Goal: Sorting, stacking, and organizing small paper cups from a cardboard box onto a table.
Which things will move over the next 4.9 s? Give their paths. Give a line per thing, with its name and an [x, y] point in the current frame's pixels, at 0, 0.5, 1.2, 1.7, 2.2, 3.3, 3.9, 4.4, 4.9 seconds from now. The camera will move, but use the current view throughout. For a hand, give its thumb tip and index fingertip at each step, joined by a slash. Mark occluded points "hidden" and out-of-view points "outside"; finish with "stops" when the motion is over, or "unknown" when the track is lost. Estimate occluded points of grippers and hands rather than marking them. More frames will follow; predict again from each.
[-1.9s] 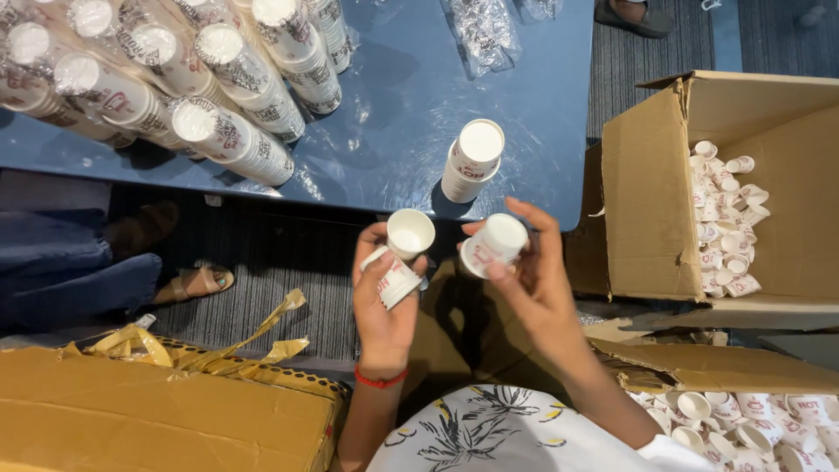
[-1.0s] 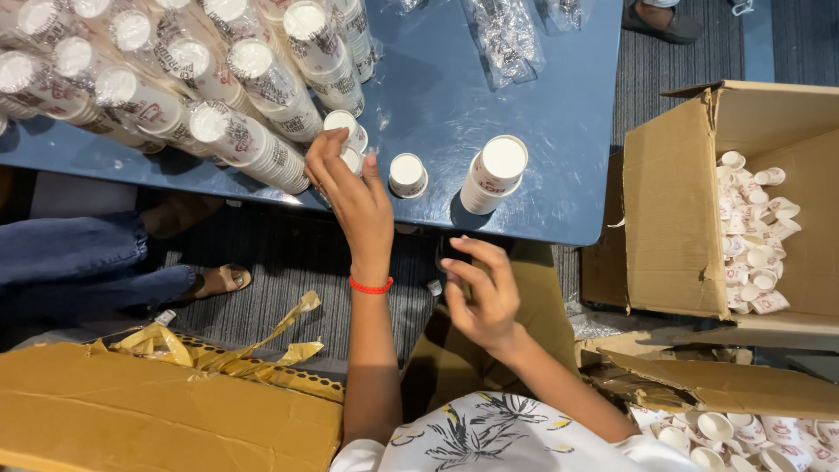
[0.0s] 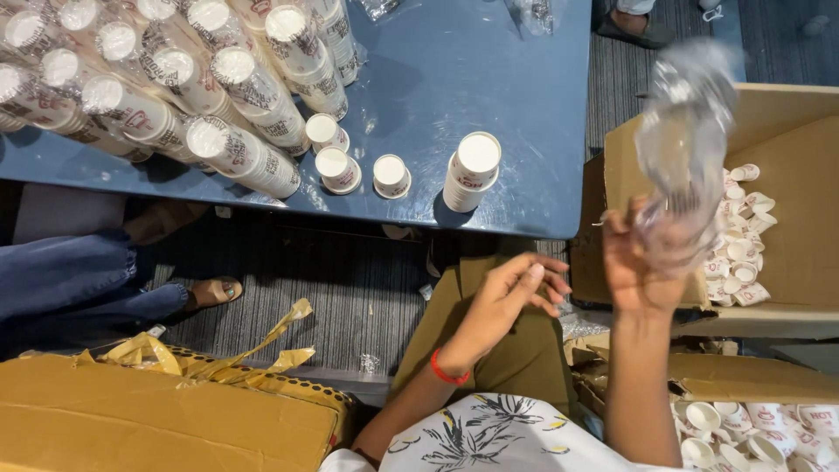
tall stack of paper cups: [471, 170] [471, 170] [471, 170] [492, 196] [511, 185] [521, 236] [509, 222] [482, 236] [480, 244]
clear plastic sleeve: [684, 151] [593, 342] [495, 265] [512, 181] [532, 163] [534, 240] [531, 225] [483, 242] [479, 244]
left hand: [537, 269]/[559, 271] [499, 269]/[492, 269] [472, 206]/[470, 161] [455, 227]/[459, 193] [471, 240]/[470, 220] [531, 266]/[512, 255] [535, 239]/[517, 242] [492, 272]/[455, 258] [493, 265]/[488, 244]
right hand: [672, 239]/[673, 200] [572, 271]/[556, 267] [522, 174]/[512, 156] [505, 224]/[499, 205] [493, 259]/[509, 224] [546, 252]/[551, 254] [543, 253]/[556, 223] [485, 274]/[498, 250] [477, 273]/[523, 229]

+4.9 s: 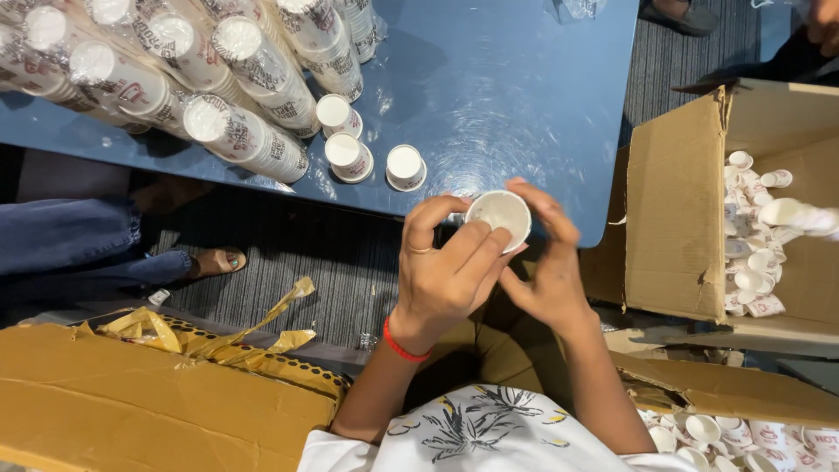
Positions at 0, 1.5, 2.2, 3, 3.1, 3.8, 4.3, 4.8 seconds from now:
tall stack of paper cups: [498, 223] [368, 46] stops
clear plastic sleeve: [498, 223] [368, 43] stops
white paper cup: [405, 167] [405, 167] [484, 156] [489, 169] [490, 170] [484, 181] [482, 146] [482, 146]
white paper cup: [338, 117] [338, 117] [338, 117] [351, 123] [356, 132] [486, 167] [487, 133] [487, 133]
white paper cup: [349, 156] [349, 156] [424, 164] hidden hidden hidden hidden hidden
left hand: [512, 246]/[509, 223] [385, 218]/[354, 202] [438, 192]/[430, 161] [384, 132]/[352, 112] [385, 135]/[356, 129] [507, 184]/[468, 128] [574, 289]/[564, 283] [661, 412]/[683, 373]
right hand: [492, 254]/[547, 209] [417, 78]/[431, 23] [470, 172]/[495, 139] [478, 183]/[506, 142] [476, 184]/[510, 137] [487, 196]/[540, 129] [579, 263]/[634, 233] [726, 453]/[769, 467]

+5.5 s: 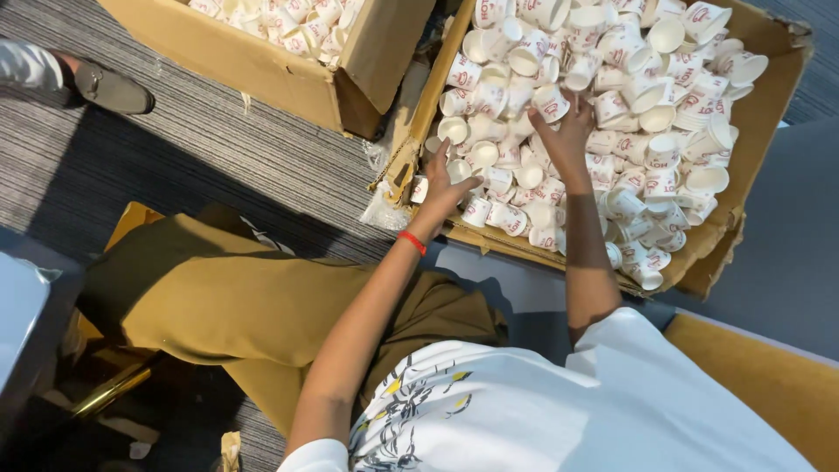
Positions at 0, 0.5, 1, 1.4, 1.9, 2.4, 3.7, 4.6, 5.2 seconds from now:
bunch of paper cups: hidden [504, 134] [496, 139] [513, 142] [468, 149] outside hidden hidden hidden
short stack of paper cups: hidden hidden hidden hidden [419, 111] outside outside outside outside
left hand: [479, 182]/[446, 140] [477, 145]/[452, 135] [486, 141]/[483, 137] [496, 136]/[489, 122] [443, 162]/[439, 115] outside outside outside outside
right hand: [533, 115]/[569, 87] [526, 139]/[535, 118] [498, 149]/[512, 128] [501, 152]/[527, 119] [440, 190]/[476, 142] [20, 375]/outside outside outside outside

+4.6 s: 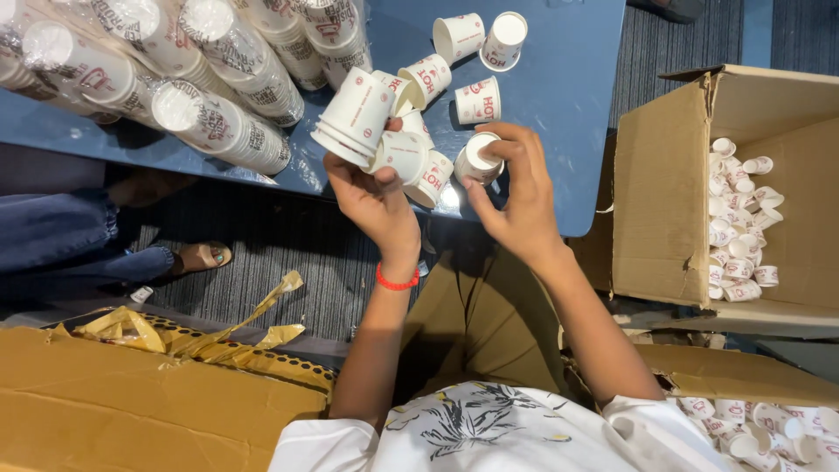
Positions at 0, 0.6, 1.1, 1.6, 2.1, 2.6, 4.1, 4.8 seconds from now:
short stack of paper cups: [354, 118] [489, 107] [476, 155] [463, 175] [457, 171] [447, 182] stops
white paper cup: [430, 180] hidden hidden [393, 180] [420, 159] [458, 175] hidden hidden
white paper cup: [477, 101] [477, 101] [477, 101] [477, 101] [477, 101] [453, 101] hidden hidden
white paper cup: [400, 155] [396, 131] [396, 131] [396, 131] [396, 131] [396, 131] hidden hidden
white paper cup: [392, 92] [392, 92] [392, 92] [392, 92] [392, 92] [392, 92] [385, 103] [386, 143]
white paper cup: [425, 79] [425, 79] [425, 79] [425, 79] [425, 79] [425, 79] [425, 79] [446, 93]
white paper cup: [503, 41] [503, 41] [503, 41] [503, 41] [503, 41] [503, 41] [488, 54] [532, 79]
left hand: [393, 174]/[357, 133] [506, 177]/[474, 133] [484, 199]/[461, 173] [414, 204]/[397, 178] [431, 195]/[375, 132] [464, 204]/[414, 148] [408, 141]/[388, 100] [457, 127]/[461, 66]
right hand: [471, 177]/[492, 150] [489, 187]/[521, 131] [508, 199]/[534, 156] [470, 193]/[503, 147] [447, 194]/[492, 131] [480, 138]/[459, 92] [488, 91]/[485, 43] [530, 80]/[553, 55]

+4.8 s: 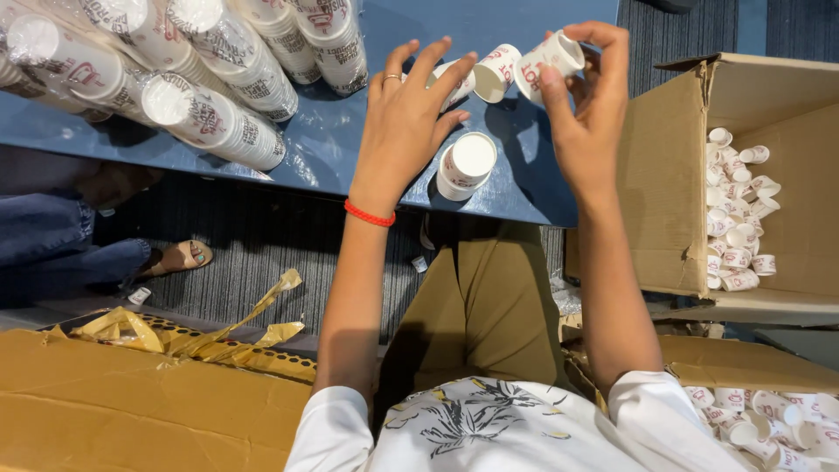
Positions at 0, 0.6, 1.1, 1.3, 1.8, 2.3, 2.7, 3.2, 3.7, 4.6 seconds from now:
white paper cup: [392, 137] [394, 180] hidden hidden hidden hidden hidden hidden hidden hidden
white paper cup: [454, 81] [380, 133] [439, 144] [427, 126] [458, 145] [334, 129] [469, 144] [468, 126] hidden hidden
white paper cup: [496, 72] [496, 72] [493, 72] [554, 84] [544, 103] [471, 134] hidden hidden hidden hidden
white paper cup: [548, 67] [458, 162] [468, 159] [468, 159] hidden hidden hidden hidden hidden hidden
left hand: [466, 118]/[471, 53] [373, 145]/[357, 94] [484, 180]/[417, 132] [474, 168]/[404, 122] [473, 182]/[439, 117] [314, 157]/[308, 95] [492, 179]/[489, 121] [502, 215]/[429, 185] [651, 411]/[677, 386] [628, 426]/[649, 405]
right hand: [545, 68]/[571, 42] [463, 183]/[460, 151] [494, 105]/[483, 54] [534, 115]/[533, 74] [543, 132]/[597, 68] [454, 160]/[471, 109] [460, 175]/[513, 114] [549, 234]/[619, 196] outside [648, 435]/[687, 433]

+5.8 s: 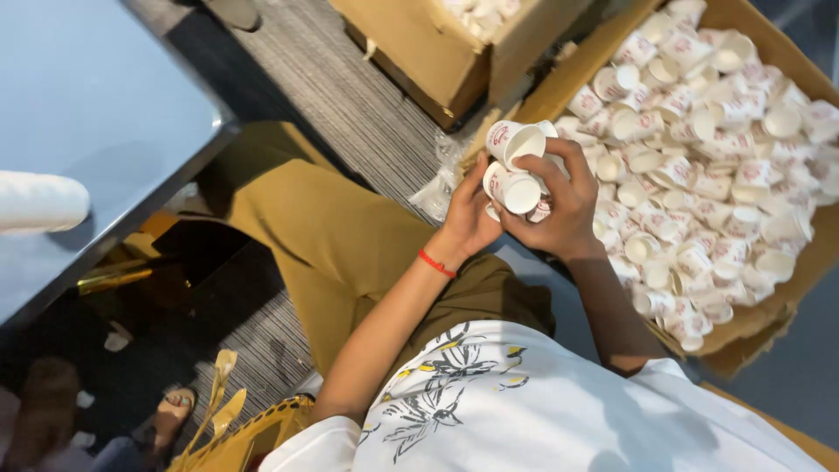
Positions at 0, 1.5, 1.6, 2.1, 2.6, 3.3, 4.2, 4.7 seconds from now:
handful of paper cups: [516, 170] [98, 372] [100, 375] [136, 357] [109, 374] [99, 376] [90, 389] [66, 400]
white paper cup: hidden [142, 428] [142, 428] [142, 428] [259, 328] [32, 362] [64, 401] [26, 341]
white paper cup: hidden hidden hidden [98, 331] [297, 313] [158, 319] [163, 359] [161, 292]
left hand: [478, 156]/[518, 147] [81, 410]/[97, 326] [78, 412]/[87, 331] [88, 402]/[85, 342] [61, 430]/[48, 368] [51, 440]/[44, 357] [42, 461]/[24, 378] outside
right hand: [498, 201]/[518, 162] [118, 427]/[20, 411] [121, 416]/[33, 406] [99, 346]/[70, 306] [295, 326]/[285, 312] [137, 343]/[128, 318] [144, 386]/[110, 343] [138, 324]/[122, 272]

